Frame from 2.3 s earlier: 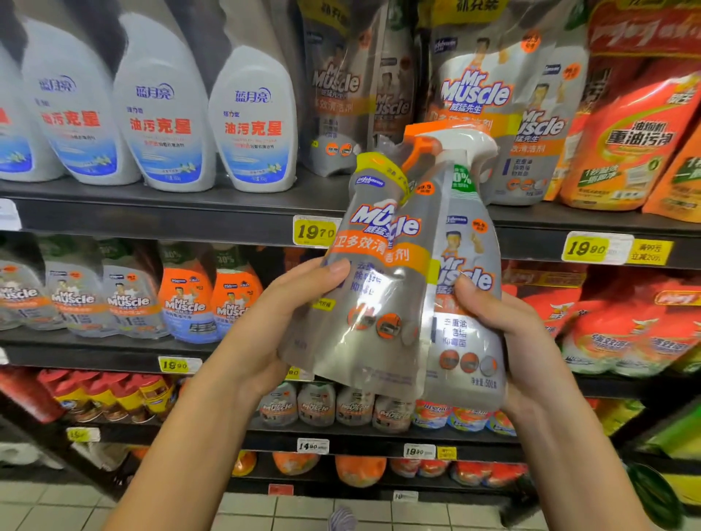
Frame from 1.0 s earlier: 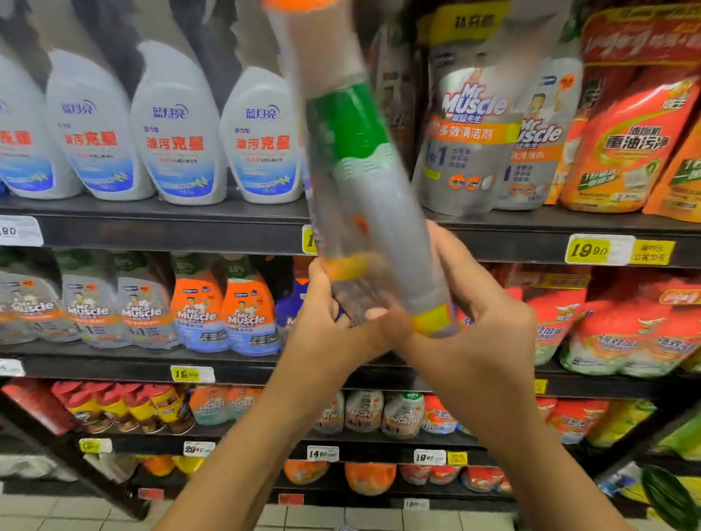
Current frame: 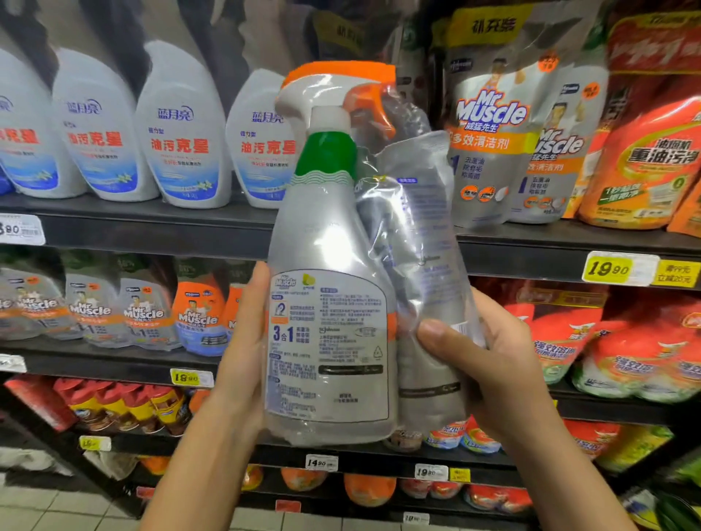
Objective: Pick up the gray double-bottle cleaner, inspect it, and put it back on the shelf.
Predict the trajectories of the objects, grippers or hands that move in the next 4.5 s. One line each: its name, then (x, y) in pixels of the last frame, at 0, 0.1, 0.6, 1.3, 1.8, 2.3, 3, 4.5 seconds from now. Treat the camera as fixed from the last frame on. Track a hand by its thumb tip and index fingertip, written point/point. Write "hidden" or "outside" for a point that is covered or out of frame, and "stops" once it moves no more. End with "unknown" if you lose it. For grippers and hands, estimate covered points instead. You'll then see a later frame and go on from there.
gray Mr Muscle spray bottle and refill pack: (372, 279) (377, 270) (381, 289) (379, 302) (380, 293) (381, 282) (382, 282) (358, 342)
right hand: (423, 329)/(413, 286) (425, 333)/(420, 285) (428, 344)/(420, 287) (462, 293)/(429, 306) unknown

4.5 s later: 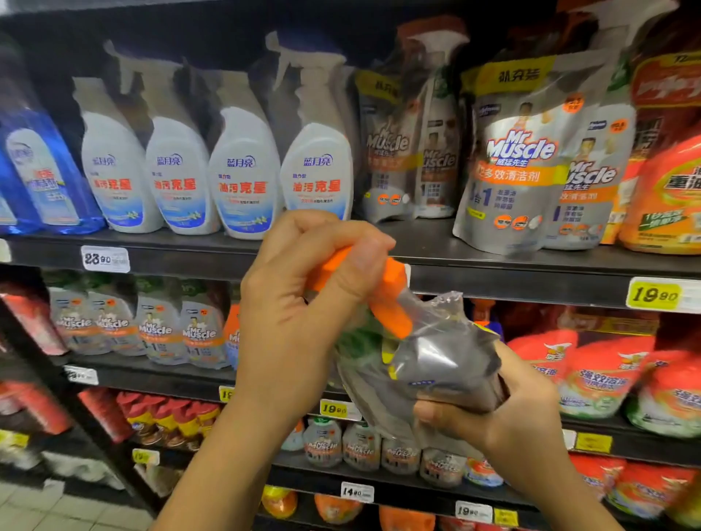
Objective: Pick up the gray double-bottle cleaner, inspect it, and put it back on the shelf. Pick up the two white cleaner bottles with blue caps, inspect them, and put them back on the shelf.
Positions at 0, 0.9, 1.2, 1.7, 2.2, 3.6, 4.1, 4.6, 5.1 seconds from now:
gray Mr Muscle spray bottle and refill pack: (405, 356) (390, 353) (394, 279) (299, 285) (329, 303) (418, 151) (421, 147) (424, 145) (421, 152)
left hand: (367, 244)/(390, 242) (420, 309)/(376, 230) (421, 340)/(313, 237) (344, 318)/(317, 327) (336, 308)/(309, 218) (395, 192)/(356, 141) (394, 234)/(359, 180) (398, 225)/(363, 177) (344, 247)/(341, 216)
right hand: (417, 418)/(433, 334) (414, 392)/(410, 340) (406, 346)/(413, 296) (382, 295)/(354, 255) (385, 336)/(387, 265) (433, 174)/(468, 160) (443, 206)/(490, 166) (442, 209)/(484, 168) (446, 215)/(490, 176)

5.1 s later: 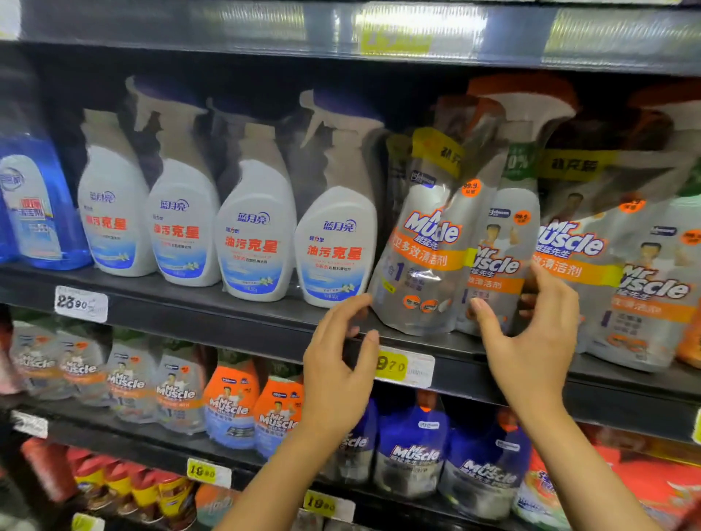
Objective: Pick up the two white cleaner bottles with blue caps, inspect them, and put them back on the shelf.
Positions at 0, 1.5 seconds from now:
gray Mr Muscle spray bottle and refill pack: (462, 235) (386, 219)
white cleaner twin pack with blue sprayer: (298, 224) (275, 237)
left hand: (360, 328)/(361, 295) (237, 279)/(197, 215)
right hand: (479, 302)/(533, 265) (265, 274)/(311, 205)

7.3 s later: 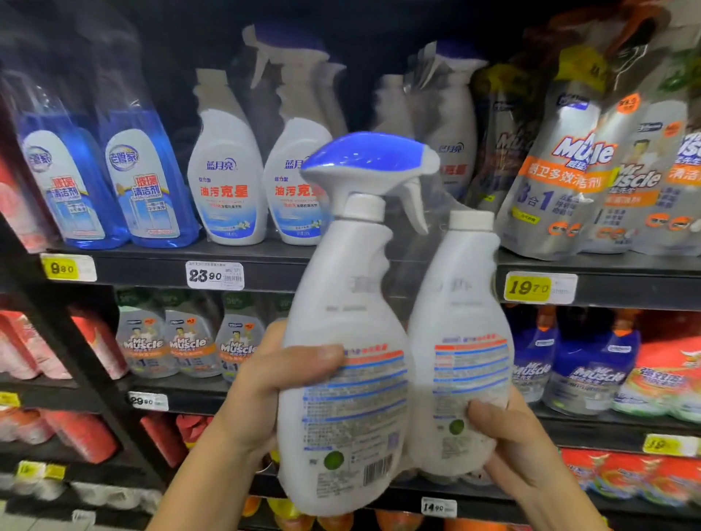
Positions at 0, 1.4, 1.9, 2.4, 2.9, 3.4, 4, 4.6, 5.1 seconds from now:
white cleaner twin pack with blue sprayer: (400, 350) (389, 347) (384, 345) (379, 344) (415, 313) (425, 187) (428, 173) (429, 172) (427, 167)
left hand: (341, 384)/(376, 330) (331, 335)/(331, 312) unknown
right hand: (473, 445)/(432, 367) (465, 374)/(442, 338) unknown

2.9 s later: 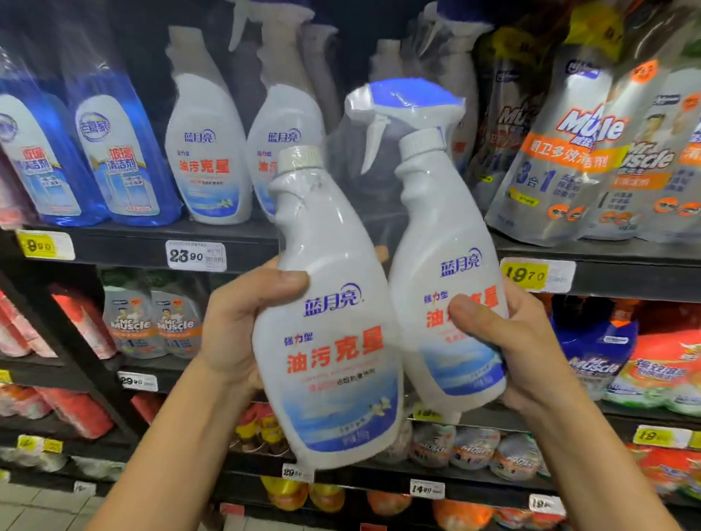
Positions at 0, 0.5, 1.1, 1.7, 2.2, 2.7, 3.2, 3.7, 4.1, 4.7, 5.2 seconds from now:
white cleaner twin pack with blue sprayer: (389, 301) (412, 163) (419, 149) (421, 149) (419, 143) (406, 148) stops
white cleaner twin pack with blue sprayer: (246, 148) (246, 148) (246, 148) (246, 148) (246, 148) (246, 148) (240, 151) (235, 156) (242, 186) (228, 327) (188, 367)
left hand: (322, 277)/(363, 254) (363, 218)/(347, 174) (376, 200)/(351, 138) (381, 194)/(328, 143) (371, 202)/(332, 162) (198, 185)/(181, 149) (214, 193)/(158, 138) (211, 192)/(189, 159) (203, 196)/(191, 149) (150, 320)/(178, 277) (110, 384)/(151, 335)
right hand: (460, 322)/(443, 281) (459, 176)/(479, 163) (446, 175)/(516, 132) (446, 196)/(515, 132) (444, 202)/(486, 136) (287, 170)/(314, 109) (261, 140)/(321, 89) (225, 140)/(266, 114) (283, 159)/(294, 145) (297, 293)/(294, 287) (216, 354)/(250, 313)

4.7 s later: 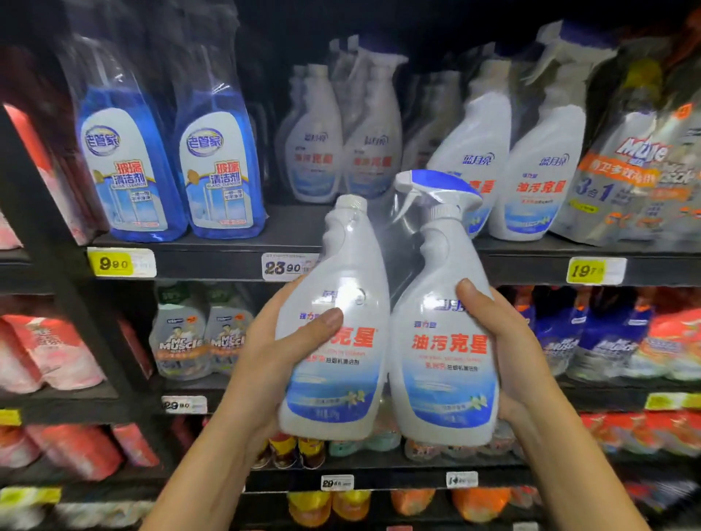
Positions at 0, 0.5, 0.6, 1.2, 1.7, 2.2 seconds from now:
white cleaner twin pack with blue sprayer: (390, 328) (364, 368) (357, 375) (362, 383) (356, 388) (359, 323)
left hand: (343, 325)/(334, 285) (314, 388)/(303, 343) (306, 397)/(295, 347) (307, 402)/(300, 353) (296, 409)/(293, 356) (317, 398)/(291, 318)
right hand: (457, 293)/(440, 289) (411, 350)/(411, 314) (411, 345)/(410, 308) (385, 239)/(418, 216) (408, 212)/(411, 227) (457, 275)/(448, 226)

